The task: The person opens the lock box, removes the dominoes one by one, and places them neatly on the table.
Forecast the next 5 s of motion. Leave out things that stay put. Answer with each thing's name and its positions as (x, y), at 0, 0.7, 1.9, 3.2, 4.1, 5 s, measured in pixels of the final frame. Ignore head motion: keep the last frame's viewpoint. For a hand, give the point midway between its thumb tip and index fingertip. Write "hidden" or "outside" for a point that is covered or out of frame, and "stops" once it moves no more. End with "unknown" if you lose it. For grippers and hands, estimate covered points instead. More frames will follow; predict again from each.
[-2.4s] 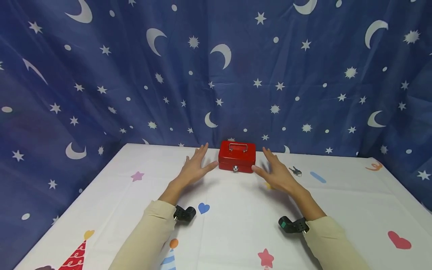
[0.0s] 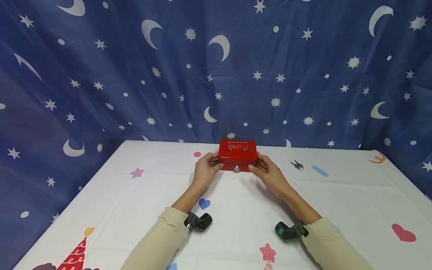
red metal lock box: (238, 155) (238, 159) (238, 166) (238, 177) (237, 182) (236, 183)
left hand: (221, 158) (220, 162) (220, 170) (219, 181) (218, 187) (217, 188)
right hand: (252, 160) (253, 165) (254, 173) (257, 181) (258, 186) (258, 185)

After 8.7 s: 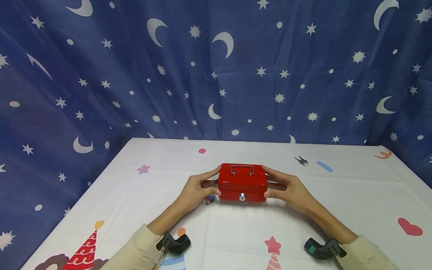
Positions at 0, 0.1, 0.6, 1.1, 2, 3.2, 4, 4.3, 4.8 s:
right hand: (263, 180) (262, 180) (264, 178) (265, 176) (266, 173) (262, 180) (262, 179) (270, 168) (285, 147)

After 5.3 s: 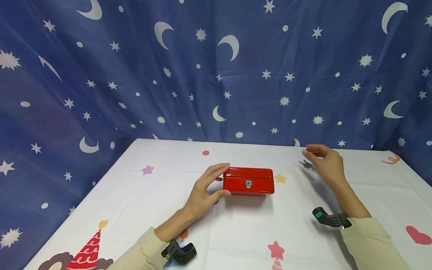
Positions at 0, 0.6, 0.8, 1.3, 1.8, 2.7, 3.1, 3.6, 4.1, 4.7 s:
small metal keys on a ring: (306, 164) (306, 164) (308, 164) (308, 163) (308, 164) (306, 165) (306, 165) (306, 161) (307, 153) (300, 143)
right hand: (304, 148) (308, 161) (307, 163) (308, 163) (307, 165) (309, 166) (309, 167) (310, 159) (311, 148) (300, 138)

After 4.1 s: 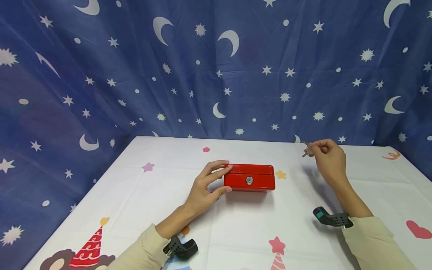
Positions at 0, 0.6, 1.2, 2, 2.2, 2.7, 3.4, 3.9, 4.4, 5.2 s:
small metal keys on a ring: (308, 149) (301, 140) (286, 144) (272, 167) (271, 172) (265, 178) (261, 183) (260, 184) (259, 187) (258, 188)
right hand: (311, 144) (301, 135) (285, 138) (269, 164) (267, 168) (263, 175) (259, 180) (258, 180) (251, 183) (249, 182)

